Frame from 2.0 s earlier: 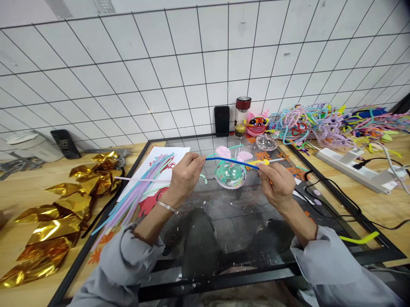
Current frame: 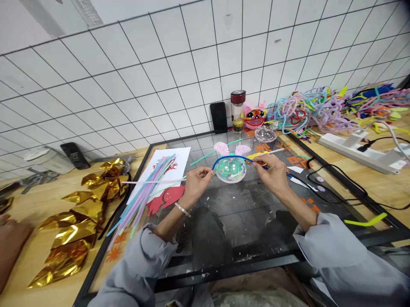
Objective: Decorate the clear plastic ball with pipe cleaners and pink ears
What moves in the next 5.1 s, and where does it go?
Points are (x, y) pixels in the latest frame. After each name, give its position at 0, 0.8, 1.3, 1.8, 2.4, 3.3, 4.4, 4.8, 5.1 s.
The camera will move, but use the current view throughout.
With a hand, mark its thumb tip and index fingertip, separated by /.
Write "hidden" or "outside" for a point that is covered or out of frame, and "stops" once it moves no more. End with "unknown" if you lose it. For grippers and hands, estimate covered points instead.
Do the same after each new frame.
right hand: (254, 163)/(251, 164) (253, 167)/(247, 166) (254, 164)/(250, 163) (254, 163)/(251, 162) (255, 167)/(249, 163) (248, 170)/(245, 171) stops

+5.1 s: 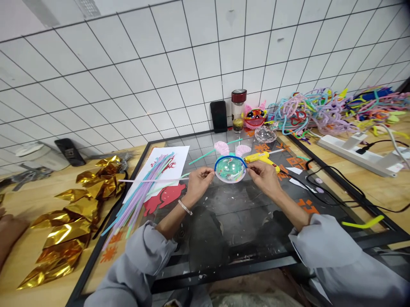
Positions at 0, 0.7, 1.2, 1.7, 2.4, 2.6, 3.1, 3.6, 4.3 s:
blue pipe cleaner: (230, 156) (230, 157) (231, 157) (231, 156) (233, 160) (232, 160) (215, 195) (211, 211) (207, 194)
left hand: (216, 173)/(215, 174) (214, 173)/(215, 174) (214, 173)/(215, 174) (214, 173)/(215, 174) (209, 174)/(211, 176) (207, 173)/(209, 174) (232, 189)/(238, 184) (234, 201)/(236, 207) (234, 199)/(235, 205)
right hand: (248, 169)/(245, 171) (249, 170)/(244, 170) (250, 171)/(245, 173) (252, 169)/(247, 171) (261, 163)/(258, 168) (259, 164)/(257, 169) (246, 185)/(243, 190) (244, 204)/(242, 212) (243, 201)/(237, 203)

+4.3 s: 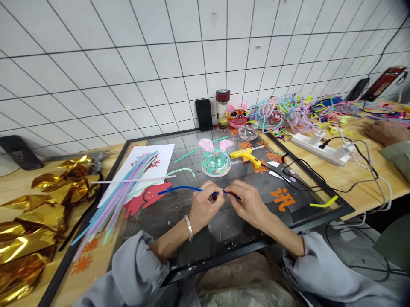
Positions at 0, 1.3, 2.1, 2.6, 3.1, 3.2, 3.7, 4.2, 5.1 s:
blue pipe cleaner: (193, 188) (195, 169) (183, 172) (184, 171) (195, 176) (195, 176) (196, 176) (199, 179) (197, 172)
clear plastic ball with pink ears: (216, 163) (214, 162) (203, 166) (204, 165) (199, 162) (199, 162) (200, 162) (203, 162) (201, 159)
red-handled scissors: hidden hidden hidden (217, 167) (217, 167) (217, 167) (217, 167) (220, 174) (236, 158)
left hand: (221, 192)/(222, 198) (199, 170)/(198, 173) (190, 172)/(190, 173) (189, 171)/(189, 174) (203, 177)/(204, 179) (202, 177)/(204, 179) (201, 178)/(202, 179) (205, 180)/(207, 181) (200, 172)/(202, 173)
right hand: (229, 193)/(223, 195) (220, 169)/(220, 153) (209, 168)/(208, 160) (221, 167)/(216, 166) (219, 168)/(214, 167) (220, 168)/(214, 168) (229, 167)/(223, 162) (224, 176)/(223, 174) (249, 164)/(236, 153)

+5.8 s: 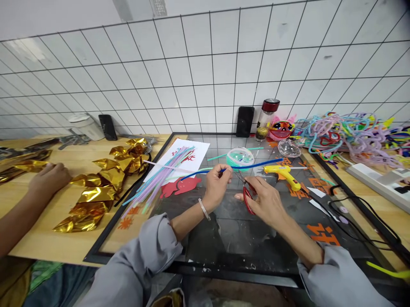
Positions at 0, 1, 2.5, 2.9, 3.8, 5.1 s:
blue pipe cleaner: (229, 168) (225, 182) (208, 181) (241, 167) (235, 170) (217, 161)
red-handled scissors: (248, 194) (252, 203) (262, 223) stops
left hand: (232, 168)/(231, 172) (243, 184)/(239, 188) (233, 179)/(235, 179) (222, 169)/(224, 173) (227, 173)/(229, 163) (224, 161)/(225, 164)
right hand: (238, 191)/(241, 181) (242, 195)/(242, 193) (241, 178)/(240, 183) (262, 166)/(262, 171) (257, 170)/(256, 176) (247, 166)/(247, 161)

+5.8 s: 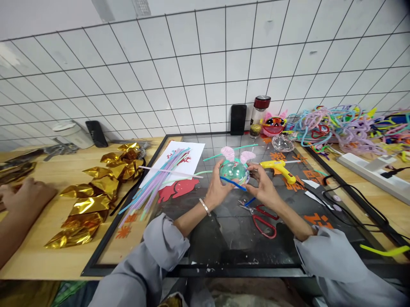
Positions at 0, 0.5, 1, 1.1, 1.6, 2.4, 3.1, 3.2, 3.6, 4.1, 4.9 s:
blue pipe cleaner: (233, 182) (232, 185) (228, 181) (228, 181) (235, 191) (248, 196) (245, 200) (245, 200) (246, 202) (247, 203) (244, 198)
clear plastic ball with pink ears: (234, 173) (233, 172) (228, 166) (228, 167) (236, 172) (241, 175) (239, 177) (240, 178) (241, 178) (240, 178) (238, 175)
red-handled scissors: (262, 219) (262, 217) (255, 199) (252, 193) (256, 170) hidden hidden hidden hidden hidden hidden
left hand: (237, 179)/(223, 160) (238, 181)/(223, 160) (234, 175)/(217, 157) (234, 175)/(217, 157) (242, 182)/(224, 159) (249, 190)/(230, 163) (247, 190)/(228, 165) (247, 190)/(229, 164) (248, 191)/(232, 167) (247, 189)/(230, 167) (245, 187)/(227, 165)
right hand: (241, 185)/(246, 170) (267, 224)/(261, 211) (261, 202)/(253, 198) (258, 196)/(250, 192) (254, 178)/(251, 168) (250, 182)/(246, 165) (256, 173)/(257, 171) (263, 168)/(264, 170) (264, 173)/(267, 181) (247, 195)/(248, 196) (254, 180)/(248, 168)

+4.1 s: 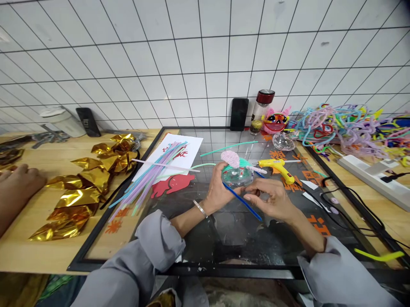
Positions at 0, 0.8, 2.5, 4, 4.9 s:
blue pipe cleaner: (243, 202) (241, 197) (242, 192) (219, 192) (220, 192)
clear plastic ball with pink ears: (238, 177) (236, 174) (235, 170) (231, 170) (231, 170)
yellow hot glue gun: (277, 168) (277, 168) (292, 153) (280, 161) (280, 161)
left hand: (244, 188)/(228, 164) (242, 185)/(225, 162) (242, 182)/(224, 158) (232, 177)/(221, 159) (233, 178)/(223, 161)
right hand: (244, 195)/(245, 196) (252, 179)/(246, 166) (283, 160)/(289, 163) (279, 169)/(281, 170) (279, 169)/(281, 172)

